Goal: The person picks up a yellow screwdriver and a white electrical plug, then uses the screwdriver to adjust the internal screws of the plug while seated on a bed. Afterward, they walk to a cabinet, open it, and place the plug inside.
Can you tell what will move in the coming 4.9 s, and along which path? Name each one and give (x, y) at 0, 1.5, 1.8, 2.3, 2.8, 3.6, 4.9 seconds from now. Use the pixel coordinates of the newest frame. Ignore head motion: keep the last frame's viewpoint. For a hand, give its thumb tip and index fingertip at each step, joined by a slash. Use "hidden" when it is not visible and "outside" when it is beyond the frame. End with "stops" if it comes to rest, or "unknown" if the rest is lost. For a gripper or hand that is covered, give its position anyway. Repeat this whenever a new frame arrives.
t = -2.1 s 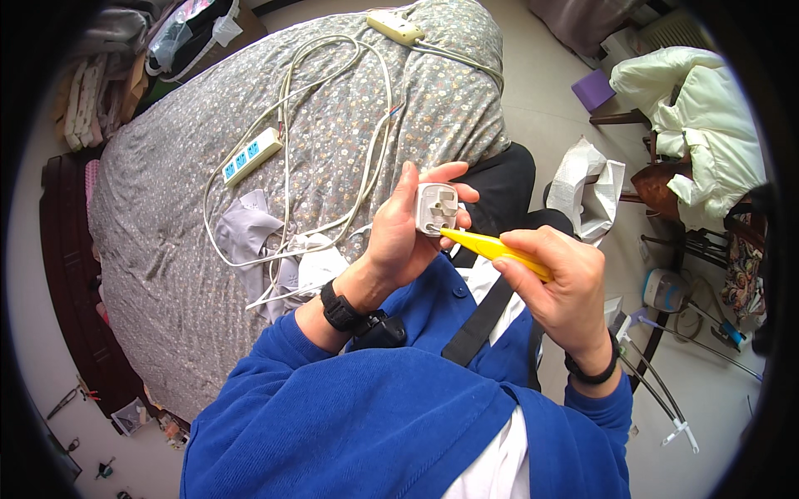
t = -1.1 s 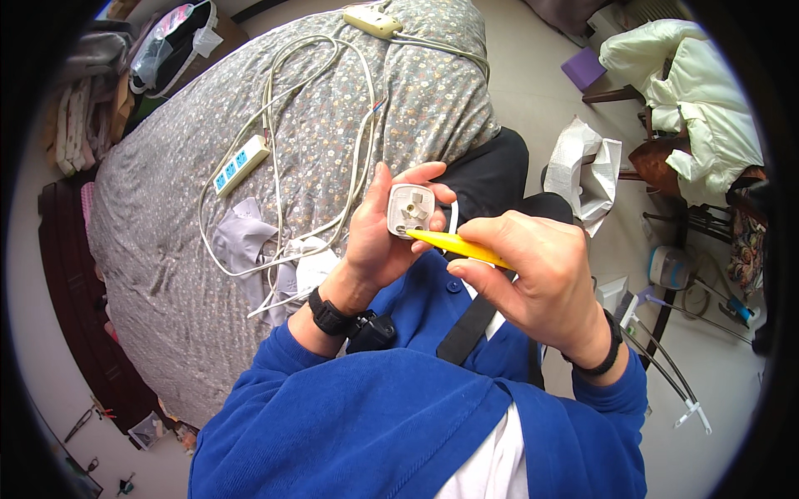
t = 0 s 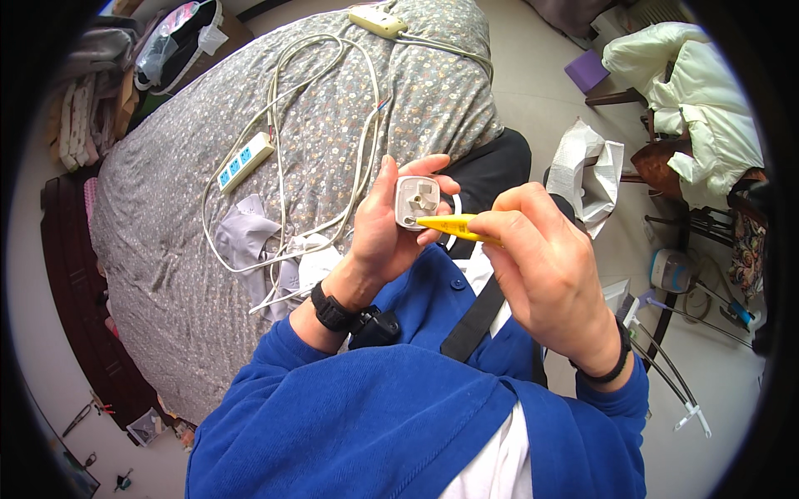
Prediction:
yellow screwdriver: (462, 227) (461, 231) (462, 232) (459, 235) (459, 237) (460, 247) (474, 226)
right hand: (493, 240)/(483, 217) (489, 244)/(483, 226) (489, 243)/(483, 226) (489, 252)/(480, 225) (500, 259)/(479, 230) (484, 270)/(483, 244) (515, 250)/(510, 234)

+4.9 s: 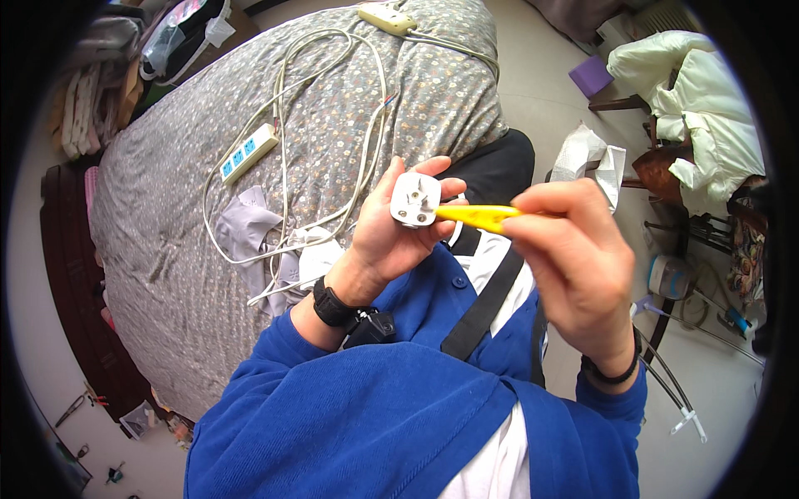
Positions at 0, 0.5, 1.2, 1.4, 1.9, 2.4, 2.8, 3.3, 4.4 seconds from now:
white electrical plug: (416, 200) (424, 203) (351, 129) (362, 154) (350, 143) (334, 141) (323, 140) (345, 149) (340, 154)
yellow screwdriver: (483, 217) (484, 232) (485, 196) (480, 177) (472, 149) (471, 138) (417, 141) (365, 156) (351, 165)
left hand: (390, 159)/(446, 161) (396, 159)/(452, 164) (337, 114)/(352, 109) (328, 125)/(372, 122) (339, 126)/(357, 120) (334, 124)/(335, 116) (296, 128)/(325, 115) (319, 138)/(348, 123) (325, 140)/(348, 125)
right hand: (522, 243)/(519, 225) (512, 252)/(509, 235) (517, 200)/(509, 195) (509, 188)/(500, 172) (507, 167)/(491, 150) (501, 152)/(487, 136) (417, 154)/(404, 151) (353, 162)/(349, 173) (343, 175)/(334, 181)

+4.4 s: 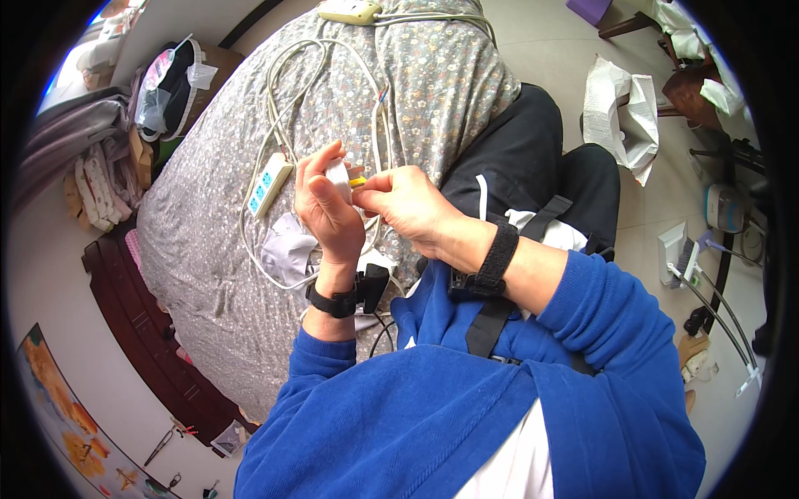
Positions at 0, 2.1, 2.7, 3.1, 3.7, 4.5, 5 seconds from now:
white electrical plug: (341, 178) (353, 181) (362, 180) (362, 185) (361, 182) (368, 195) (374, 199)
yellow screwdriver: (358, 182) (392, 215) hidden hidden (342, 154) (362, 152) (363, 156)
left hand: (312, 180)/(339, 146) (396, 203)/(345, 149) (403, 208)/(349, 152) (404, 212)/(345, 154) (393, 206)/(346, 159) (349, 218)/(369, 174) (346, 211)/(380, 178)
right hand: (352, 196)/(348, 203) (373, 186)/(370, 197) (386, 182)/(369, 195) (387, 178)/(375, 197) (384, 180)/(372, 192) (390, 204)/(391, 194) (393, 202)/(400, 195)

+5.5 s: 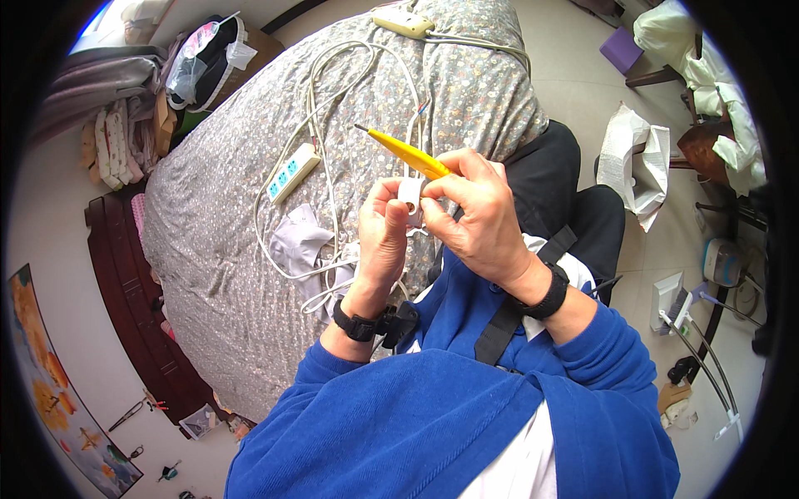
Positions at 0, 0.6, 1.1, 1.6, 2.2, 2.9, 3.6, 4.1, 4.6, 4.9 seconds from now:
white electrical plug: (411, 200) (413, 194) (417, 195) (405, 191) (414, 198) (421, 199) (420, 206) (419, 202) (394, 194) (390, 200)
yellow screwdriver: (411, 155) (425, 144) (431, 145) (434, 144) (426, 146) (427, 149) (423, 156) (426, 157) (442, 197) (446, 208)
left hand: (395, 206)/(411, 178) (435, 220)/(408, 165) (437, 220)/(413, 171) (429, 209)/(401, 171) (433, 222)/(407, 174) (440, 225)/(414, 177) (433, 239)/(420, 175) (430, 234)/(414, 168) (360, 206)/(396, 166) (349, 208)/(395, 169)
right hand: (432, 201)/(436, 195) (437, 194)/(442, 184) (442, 193)/(442, 185) (438, 200)/(440, 181) (437, 202)/(442, 188) (449, 199)/(452, 193) (439, 212)/(446, 204) (441, 208)/(449, 198) (467, 224)/(461, 190) (469, 233)/(463, 199)

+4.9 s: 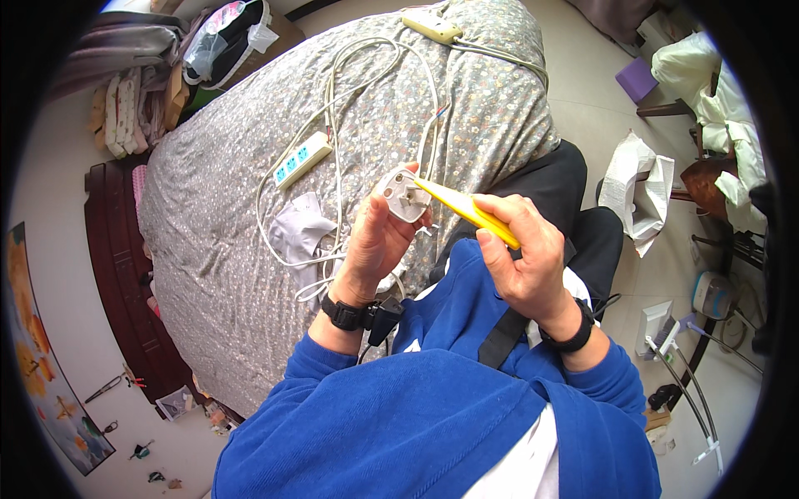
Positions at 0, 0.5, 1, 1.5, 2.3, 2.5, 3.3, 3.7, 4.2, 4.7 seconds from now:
white electrical plug: (404, 195) (401, 199) (404, 200) (410, 208) (413, 210) (413, 211) (413, 213) (413, 215) (406, 211) (414, 216)
yellow screwdriver: (463, 207) (471, 204) (479, 200) (484, 218) (481, 223) (480, 224) (481, 219) (480, 216) (503, 216) (496, 221)
left hand: (365, 197)/(411, 166) (355, 193)/(417, 170) (354, 191)/(424, 174) (369, 201)/(432, 181) (383, 213)/(424, 184) (380, 211)/(419, 178) (388, 217)/(424, 185) (381, 212)/(426, 193) (353, 190)/(437, 202) (362, 190)/(434, 203)
right hand: (482, 234)/(481, 200) (490, 228)/(489, 200) (500, 220)/(498, 195) (507, 239)/(502, 212) (502, 244)/(500, 217) (502, 244)/(500, 217) (501, 240)/(498, 215) (505, 238)/(495, 215) (524, 240)/(519, 203) (522, 241)/(516, 212)

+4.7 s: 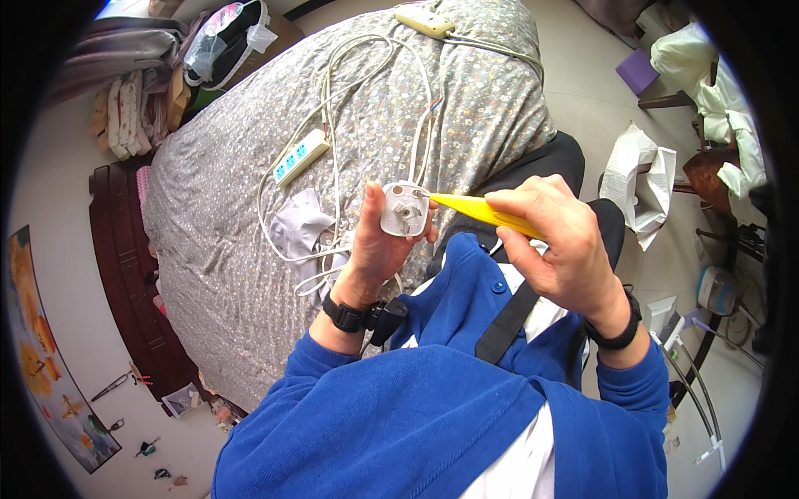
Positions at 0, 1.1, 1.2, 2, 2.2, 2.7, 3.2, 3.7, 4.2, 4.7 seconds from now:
white electrical plug: (404, 208) (414, 219) (413, 219) (414, 219) (420, 222) (419, 227) (418, 225) (426, 223) (425, 224) (416, 223)
yellow screwdriver: (481, 210) (481, 218) (479, 217) (479, 219) (482, 221) (484, 221) (478, 227) (477, 227) (481, 228) (510, 230)
left hand: (353, 184)/(425, 195) (395, 204)/(429, 202) (393, 203)/(429, 201) (393, 209)/(429, 203) (403, 211)/(432, 206) (393, 204)/(438, 215) (395, 208)/(434, 211) (404, 202)/(443, 213) (404, 203)/(440, 209) (377, 177)/(450, 229)
right hand: (509, 230)/(500, 200) (503, 232)/(491, 209) (501, 232)/(489, 206) (502, 232)/(488, 208) (502, 236)/(486, 208) (505, 238)/(483, 221) (491, 234)/(489, 213) (501, 244)/(508, 243) (490, 226)/(504, 236) (533, 225)/(527, 233)

